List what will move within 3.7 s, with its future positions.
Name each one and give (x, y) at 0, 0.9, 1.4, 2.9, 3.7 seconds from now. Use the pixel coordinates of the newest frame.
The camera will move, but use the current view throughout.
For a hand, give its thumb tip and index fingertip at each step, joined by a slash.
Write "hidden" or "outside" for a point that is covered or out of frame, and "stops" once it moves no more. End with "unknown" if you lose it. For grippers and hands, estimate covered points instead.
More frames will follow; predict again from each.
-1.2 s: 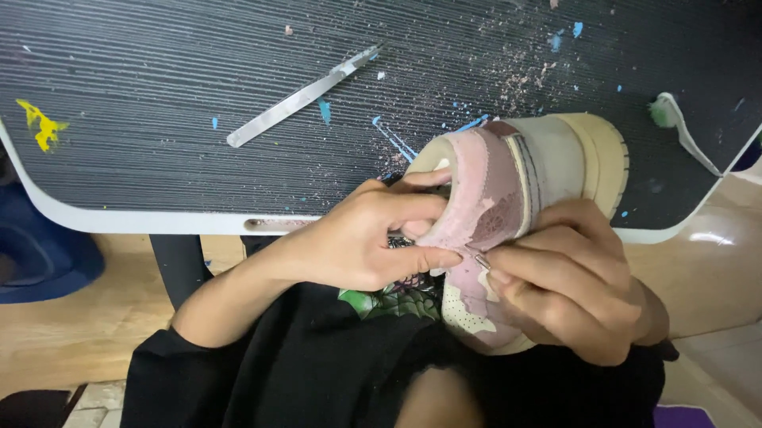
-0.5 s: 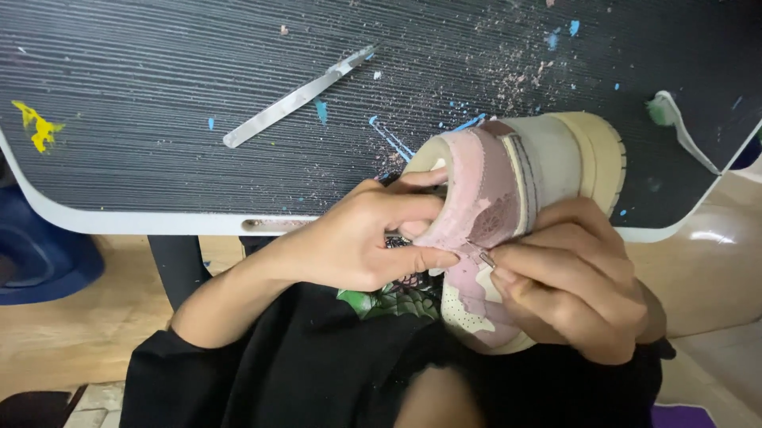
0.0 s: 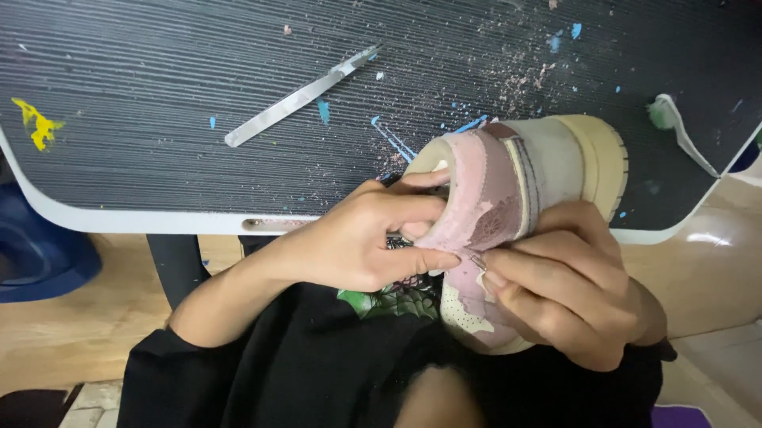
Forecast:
pink and cream sneaker: (508, 213) (508, 212) (507, 213) (511, 213) (530, 233)
thin metal scraping tool: (480, 263) (478, 262) (476, 263) (482, 262) (580, 286)
left hand: (453, 259)/(402, 246) (453, 258)/(405, 248) (456, 258)/(404, 247) (457, 260)/(402, 245) (488, 257)/(439, 258)
right hand: (487, 285)/(509, 285) (489, 289)/(512, 287) (484, 285)/(506, 284) (487, 281)/(509, 284) (541, 268)/(569, 268)

